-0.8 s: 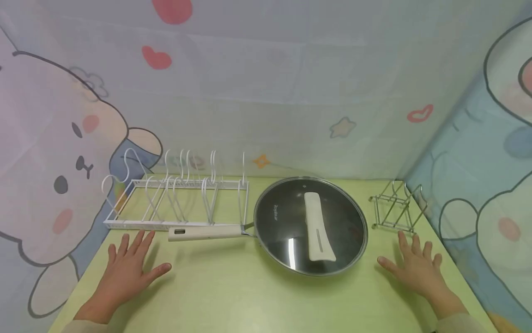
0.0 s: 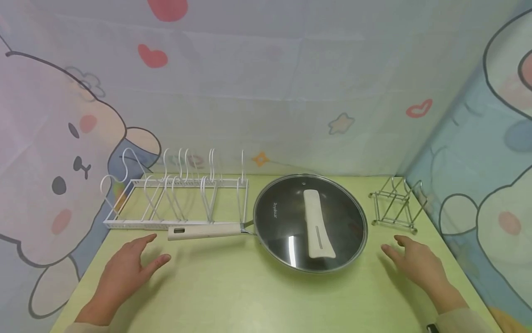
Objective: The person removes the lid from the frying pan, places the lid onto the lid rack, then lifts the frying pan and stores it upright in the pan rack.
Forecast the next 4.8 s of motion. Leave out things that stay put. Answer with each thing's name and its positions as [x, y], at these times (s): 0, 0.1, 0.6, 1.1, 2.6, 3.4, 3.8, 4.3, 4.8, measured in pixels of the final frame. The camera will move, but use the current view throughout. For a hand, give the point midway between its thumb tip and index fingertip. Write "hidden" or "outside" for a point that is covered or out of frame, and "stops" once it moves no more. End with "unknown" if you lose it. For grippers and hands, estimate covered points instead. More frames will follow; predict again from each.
left hand: [168, 241] [169, 240] [170, 236] [170, 232] [192, 228] [206, 229] [211, 231] [215, 232] [219, 232]
right hand: [380, 236] [379, 235] [376, 236] [372, 235] [363, 217] [348, 218] [344, 218] [341, 219] [333, 219]

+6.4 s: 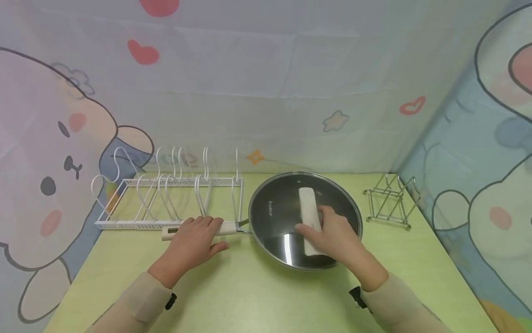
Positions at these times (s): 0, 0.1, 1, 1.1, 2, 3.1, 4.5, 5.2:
glass lid with cream handle: [306, 221] [306, 221] [306, 221] [306, 221] [306, 220] [306, 220] [305, 211] [305, 205]
left hand: [225, 229] [226, 229] [224, 233] [224, 233] [215, 224] stops
right hand: [305, 213] [304, 211] [298, 211] [299, 211] [304, 211] [306, 211] [312, 202] [311, 199]

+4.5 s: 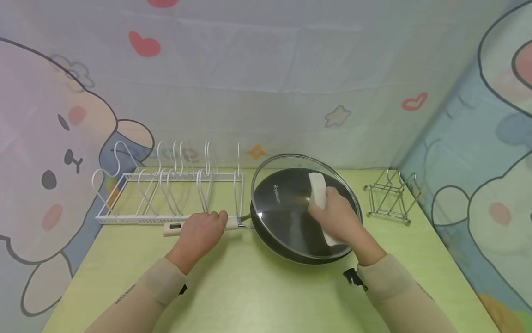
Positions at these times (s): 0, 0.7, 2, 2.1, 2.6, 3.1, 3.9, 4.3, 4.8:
glass lid with cream handle: [307, 206] [306, 200] [318, 189] [319, 188] [320, 186] [322, 183] [330, 181] [339, 178] [354, 176]
left hand: [217, 220] [216, 219] [223, 224] [223, 224] [223, 225] [223, 225] [223, 226] [226, 226] [246, 223]
right hand: [313, 198] [313, 195] [320, 191] [320, 190] [325, 192] [326, 190] [332, 184] [341, 185] [356, 183]

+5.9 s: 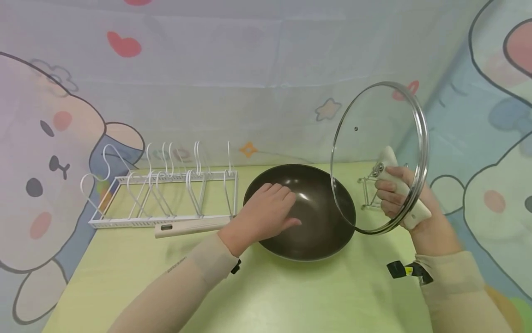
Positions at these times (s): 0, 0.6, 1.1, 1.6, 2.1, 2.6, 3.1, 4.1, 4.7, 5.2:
glass lid with cream handle: [382, 158] [411, 144] [440, 130] [437, 131] [423, 142] [410, 152] [402, 162] [402, 160] [399, 157] [399, 155]
left hand: [291, 211] [323, 204] [341, 202] [359, 198] [368, 198] [371, 194] [372, 192] [377, 185] [373, 189] [373, 192]
right hand: [375, 169] [403, 156] [429, 146] [434, 148] unknown

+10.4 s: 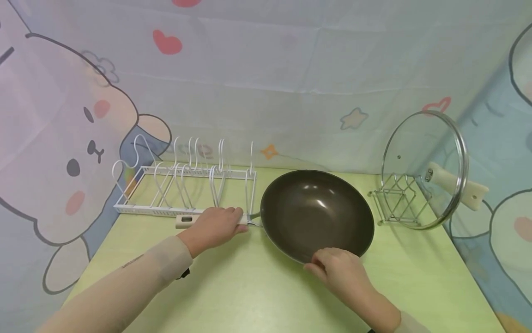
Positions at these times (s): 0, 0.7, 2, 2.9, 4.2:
dark frying pan with cream handle: [317, 218] [317, 219] [316, 215] [313, 210] [310, 200]
left hand: [240, 223] [241, 223] [244, 230] [249, 239] [269, 244]
right hand: [306, 262] [306, 261] [314, 258] [324, 252] [336, 232]

